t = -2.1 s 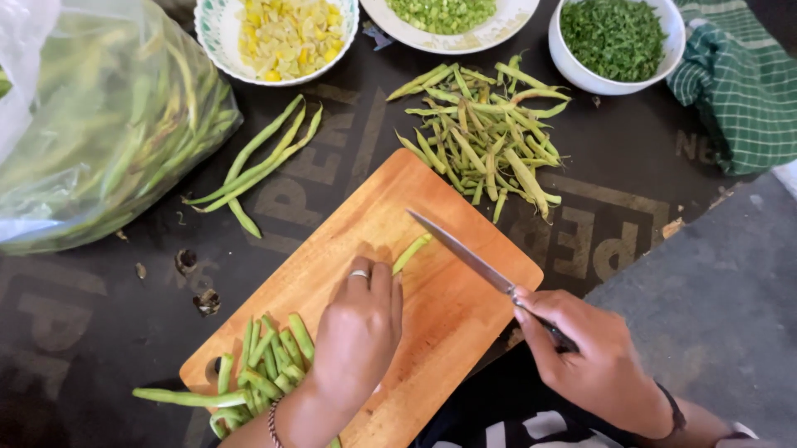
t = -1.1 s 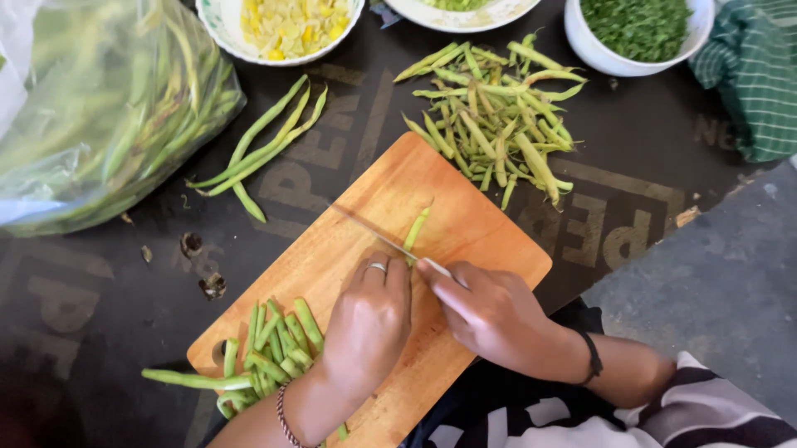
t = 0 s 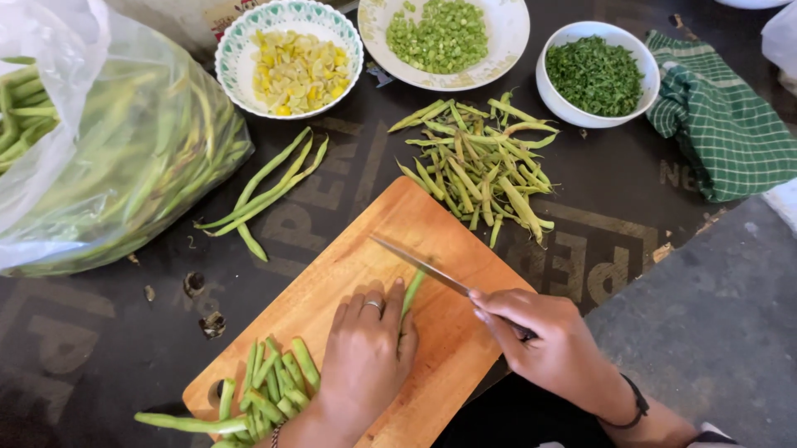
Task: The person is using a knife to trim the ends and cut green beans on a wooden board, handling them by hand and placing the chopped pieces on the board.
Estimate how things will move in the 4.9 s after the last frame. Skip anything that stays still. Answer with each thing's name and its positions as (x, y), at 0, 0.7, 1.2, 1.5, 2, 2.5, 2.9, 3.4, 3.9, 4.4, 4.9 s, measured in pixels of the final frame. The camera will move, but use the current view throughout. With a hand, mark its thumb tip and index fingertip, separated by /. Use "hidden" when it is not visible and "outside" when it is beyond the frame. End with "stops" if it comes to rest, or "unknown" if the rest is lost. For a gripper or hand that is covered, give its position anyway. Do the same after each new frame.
kitchen knife: (453, 284) (434, 283) (400, 257) (454, 212) (434, 234) (450, 233) (451, 240) (475, 234) (461, 268) (440, 281) (447, 281)
green bean: (405, 306) (399, 275) hidden hidden hidden (306, 375) stops
green bean: (270, 194) (270, 194) (270, 194) (270, 194) (270, 194) (270, 194) (309, 167) (421, 307) (403, 301) (387, 289) (382, 284)
left hand: (408, 323)/(395, 280) (378, 335)/(391, 272) (374, 332)/(379, 282) (350, 339)/(330, 278) (296, 350)/(285, 309) (293, 195)/(290, 184) (297, 191)/(290, 170) (408, 318)/(397, 301) (403, 321)/(393, 271) (398, 327)/(388, 282) (392, 327)/(384, 293)
right hand: (481, 318)/(477, 298) (463, 317)/(455, 296) (428, 285)/(413, 265) (472, 250)/(475, 233) (458, 266)/(457, 248) (476, 264)/(476, 244) (475, 271)/(478, 255) (497, 269)/(501, 242) (493, 295)/(485, 278) (474, 312)/(466, 289) (483, 308)/(470, 287)

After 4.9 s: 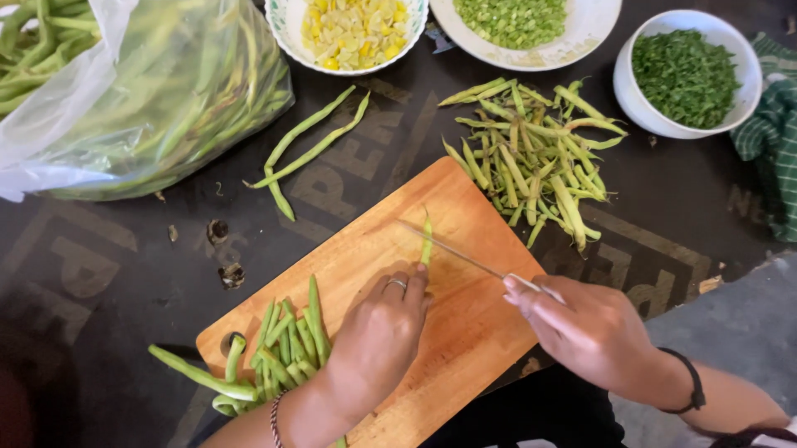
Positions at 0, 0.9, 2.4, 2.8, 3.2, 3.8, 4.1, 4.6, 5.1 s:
kitchen knife: (488, 270) (427, 251) (412, 267) (519, 234) (514, 257) (493, 285) (476, 275) (542, 203) (502, 227)
green bean: (425, 261) (428, 264) (411, 271) (447, 304) (459, 311) (456, 292) (458, 294) (397, 315) (337, 336)
left hand: (419, 306)/(417, 269) (406, 321)/(419, 268) (409, 321)/(422, 303) (441, 367)/(476, 341) (448, 363)/(450, 336) (434, 332)/(450, 288) (432, 334)/(453, 293) (402, 333)/(408, 265) (356, 283)/(333, 263)
right hand: (521, 305)/(513, 282) (478, 297)/(451, 265) (465, 314)/(437, 282) (537, 270)/(543, 257) (538, 292)/(543, 273) (513, 319)/(519, 305) (496, 313)/(492, 292) (556, 237)/(565, 223) (519, 257)/(529, 243)

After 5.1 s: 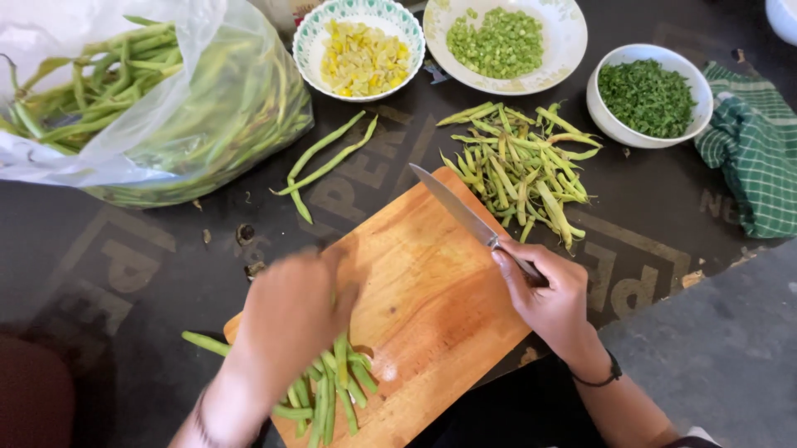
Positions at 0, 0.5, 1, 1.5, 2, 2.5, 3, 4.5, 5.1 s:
kitchen knife: (481, 229) (485, 223) (494, 250) (481, 257) (457, 253) (439, 237) (468, 275) (537, 201) (475, 262)
green bean: (331, 163) (357, 146) (445, 267) (424, 275) (431, 260) (438, 262) (433, 274) (414, 266) (436, 250)
left hand: (356, 277)/(338, 261) (333, 174)/(339, 158) (409, 316)/(437, 259) (399, 317)/(430, 259) (404, 318)/(427, 261) (406, 319)/(427, 260) (401, 315)/(415, 268) (430, 328)/(434, 304) (406, 306)/(422, 253)
right hand: (496, 254)/(504, 241) (504, 250)/(509, 234) (515, 279)/(520, 269) (502, 288)/(507, 276) (476, 283)/(477, 277) (462, 273)/(451, 247) (491, 308)/(494, 294) (546, 230)/(553, 216) (498, 297)/(495, 274)

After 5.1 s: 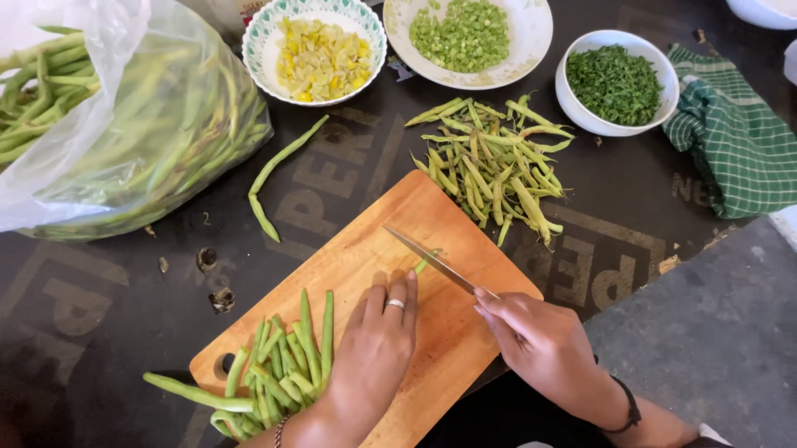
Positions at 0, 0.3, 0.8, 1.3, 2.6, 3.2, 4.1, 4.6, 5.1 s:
kitchen knife: (458, 279) (437, 272) (407, 245) (521, 258) (456, 258) (446, 253) (430, 315) (428, 315) (423, 322)
green bean: (416, 271) (412, 269) (419, 261) (424, 297) (418, 332) (354, 326) (398, 305) stops
left hand: (389, 329)/(402, 272) (392, 330)/(402, 274) (402, 330)/(402, 306) (403, 330)/(419, 291) (400, 366)/(403, 326) (363, 351)/(340, 334) (389, 342)/(391, 300) (396, 356)/(396, 306) (393, 356)/(393, 304)
right hand: (485, 314)/(481, 291) (464, 317)/(450, 284) (440, 290)/(416, 256) (541, 289)/(544, 277) (480, 300)/(481, 259) (463, 293)/(459, 258) (460, 351)/(456, 333) (461, 351)/(456, 334) (456, 357)/(445, 337)

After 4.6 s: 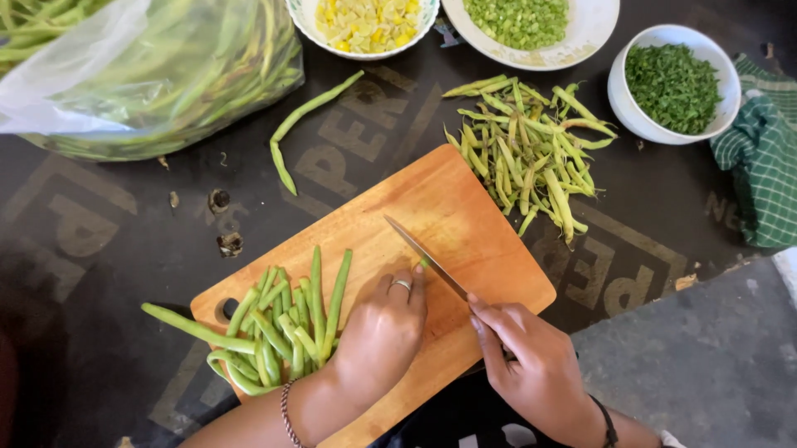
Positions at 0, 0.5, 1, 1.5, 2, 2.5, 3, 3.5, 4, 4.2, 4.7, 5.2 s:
kitchen knife: (450, 280) (443, 286) (412, 256) (464, 307) (439, 278) (434, 288) (420, 274) (464, 302) (452, 303) (438, 293) (436, 273) (484, 292)
green bean: (421, 265) (415, 267) (415, 266) (420, 264) (417, 269) (415, 272) stops
left hand: (406, 315)/(414, 266) (403, 315)/(412, 265) (404, 316)/(411, 272) (402, 316)/(412, 266) (404, 310)/(411, 273) (407, 314)/(413, 288) (406, 316)/(409, 302) (405, 315)/(412, 297) (410, 312)/(412, 305) (412, 311)/(412, 306) (415, 306)/(408, 306) (421, 300)/(415, 288)
right hand: (477, 320)/(475, 302) (470, 325)/(464, 304) (447, 305)/(429, 269) (495, 352)/(483, 317) (468, 316)/(461, 303) (470, 338)/(453, 303) (458, 331)/(436, 289) (490, 338)/(483, 315) (488, 345)/(472, 311) (477, 337)/(458, 301) (468, 315)/(463, 298) (505, 322)/(502, 304)

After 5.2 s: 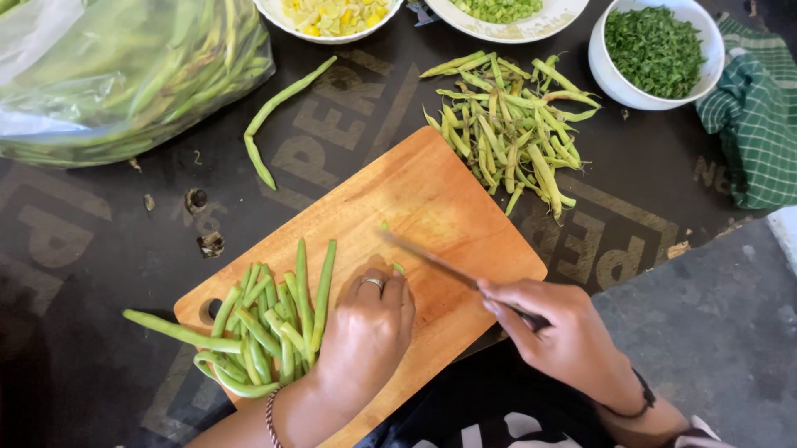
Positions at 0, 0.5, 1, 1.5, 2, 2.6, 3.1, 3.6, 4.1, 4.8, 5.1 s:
kitchen knife: (466, 280) (456, 274) (446, 291) (401, 275) (425, 288) (409, 284) (399, 280) (428, 302) (445, 295) stops
green bean: (397, 270) (397, 268) (396, 272) (390, 274) (397, 280) (391, 279) (395, 285) (392, 315) (393, 316) (401, 289) (399, 285)
left hand: (403, 293)/(396, 280) (403, 293)/(397, 276) (403, 297)/(397, 280) (396, 311)/(399, 294) (400, 304)/(399, 297) (397, 310)/(398, 294) (401, 305)/(400, 293) (406, 303)/(395, 305) (404, 301)/(395, 302) (409, 301)/(400, 292) (408, 302)/(401, 293)
right hand: (488, 309)/(485, 291) (482, 308)/(478, 288) (473, 326)/(471, 310) (440, 319)/(420, 287) (461, 322)/(448, 300) (451, 333)/(434, 301) (441, 322)/(419, 285) (477, 350)/(447, 311) (490, 333)/(466, 300) (472, 331)/(465, 312) (473, 336)/(464, 312)

